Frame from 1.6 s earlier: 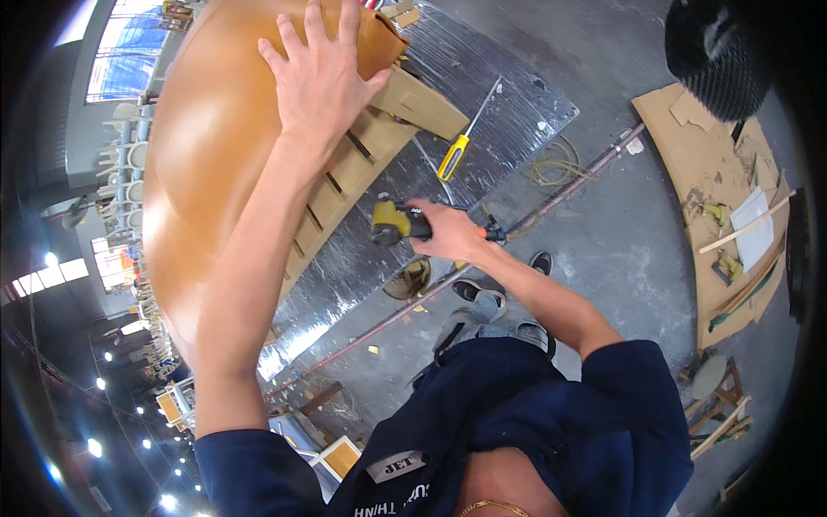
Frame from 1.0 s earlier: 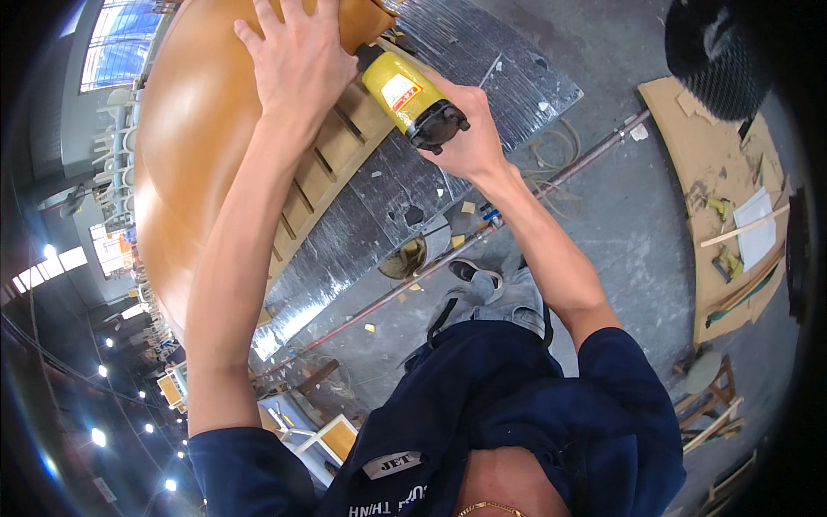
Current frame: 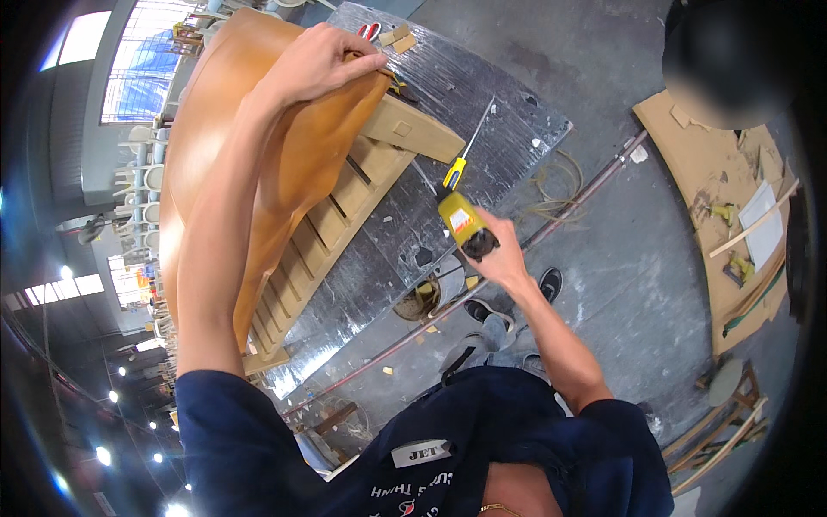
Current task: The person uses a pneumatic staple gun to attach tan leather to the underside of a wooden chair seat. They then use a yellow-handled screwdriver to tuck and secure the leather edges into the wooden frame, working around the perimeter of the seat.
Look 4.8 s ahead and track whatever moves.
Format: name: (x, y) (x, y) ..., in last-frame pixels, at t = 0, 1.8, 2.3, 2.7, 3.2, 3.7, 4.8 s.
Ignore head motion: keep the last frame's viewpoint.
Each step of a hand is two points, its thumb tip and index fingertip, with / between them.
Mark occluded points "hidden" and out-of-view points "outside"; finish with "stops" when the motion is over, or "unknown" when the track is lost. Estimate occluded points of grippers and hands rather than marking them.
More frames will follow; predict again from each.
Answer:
yellow and black pneumatic staple gun: (463, 222) hidden (380, 247) (380, 247) (380, 247) (380, 247) (375, 191)
left hand: (385, 63)/(374, 59) (224, 63)/(229, 48) (214, 67)/(219, 53) (122, 105)/(97, 79) (319, 120)/(268, 61) (334, 143)/(288, 78) (311, 148)/(283, 74)
right hand: (461, 243)/(463, 217) (456, 71)/(458, 85) (424, 79)/(435, 87) (426, 79)/(410, 84) (383, 101)/(365, 122) (388, 211)/(393, 201) (367, 212)/(369, 183)

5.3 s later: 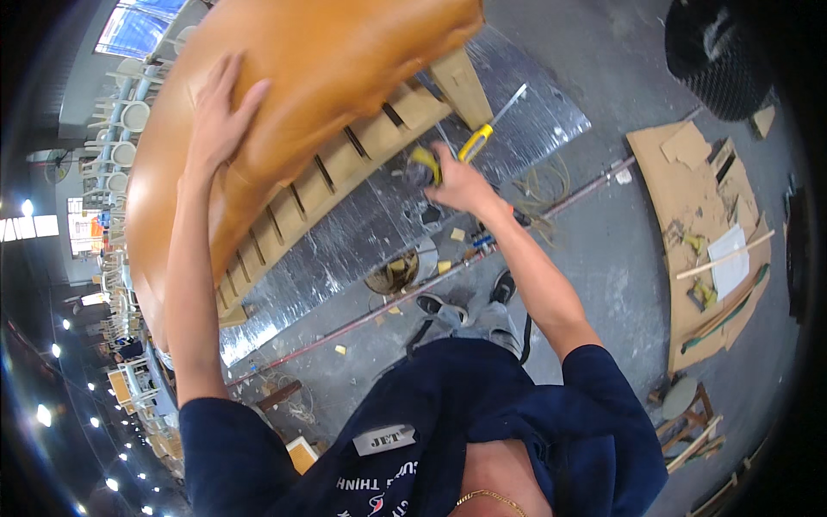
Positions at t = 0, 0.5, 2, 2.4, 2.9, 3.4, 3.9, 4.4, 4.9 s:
yellow and black pneumatic staple gun: (429, 171) (434, 192) stops
yellow-handled screwdriver: (486, 131) (486, 131) (440, 106) (397, 42) outside (528, 288) (370, 250) hidden hidden
left hand: (262, 91)/(240, 58) (212, 120)/(193, 105) (181, 162)/(167, 148) (188, 154)/(169, 145) (186, 157)/(171, 145) (193, 110)/(187, 91) (231, 27)/(236, 6) stops
right hand: (430, 192)/(433, 151) (456, 161)/(466, 145) (511, 111)/(530, 89) (493, 26)/(453, 7) outside (518, 265)/(517, 263) (369, 251)/(388, 257) (422, 101)/(415, 88) (482, 85)/(460, 84)

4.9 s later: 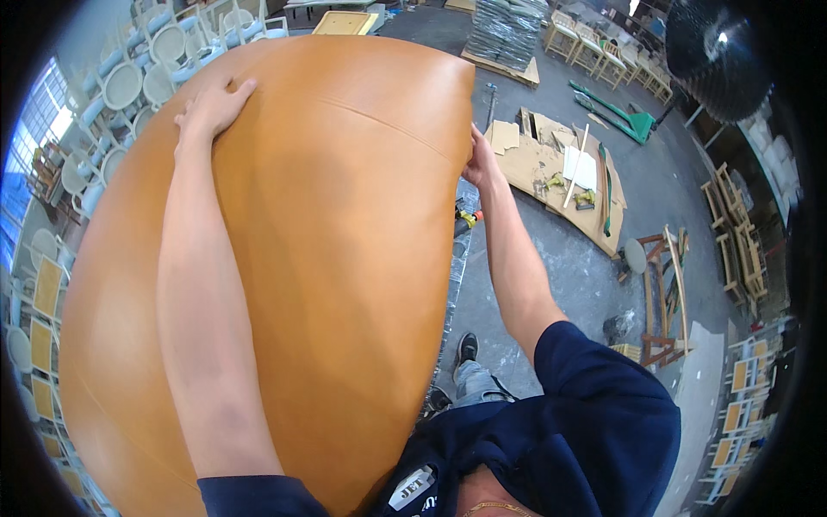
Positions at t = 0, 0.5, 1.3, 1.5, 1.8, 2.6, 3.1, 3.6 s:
yellow and black pneumatic staple gun: (463, 222) (463, 222) (463, 222) (463, 222) (463, 222) (451, 220) (494, 153) (486, 159)
left hand: (256, 85)/(228, 81) (250, 89)/(224, 84) outside (477, 43)/outside (437, 124)/(425, 72) (433, 144)/(439, 78) (423, 134)/(438, 76) (428, 142)/(424, 86)
right hand: (467, 127)/(450, 133) (466, 105)/(452, 118) (449, 115)/(424, 135) (444, 116)/(417, 136) (448, 118)/(419, 135) (448, 235)/(429, 209) (479, 179)/(472, 135) (475, 183)/(467, 145)

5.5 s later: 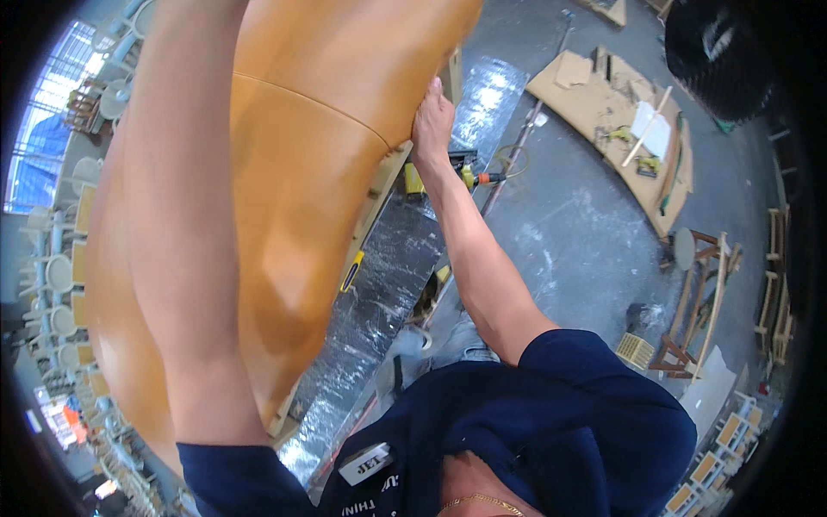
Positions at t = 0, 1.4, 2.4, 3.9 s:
yellow and black pneumatic staple gun: (434, 177) (466, 156) (446, 198) hidden
left hand: outside (388, 112)/(402, 25) (304, 94)/(289, 48) (199, 50)/(194, 35)
right hand: (441, 79)/(406, 92) (460, 183)/(455, 148) (446, 219)/(435, 185) outside/(565, 4)

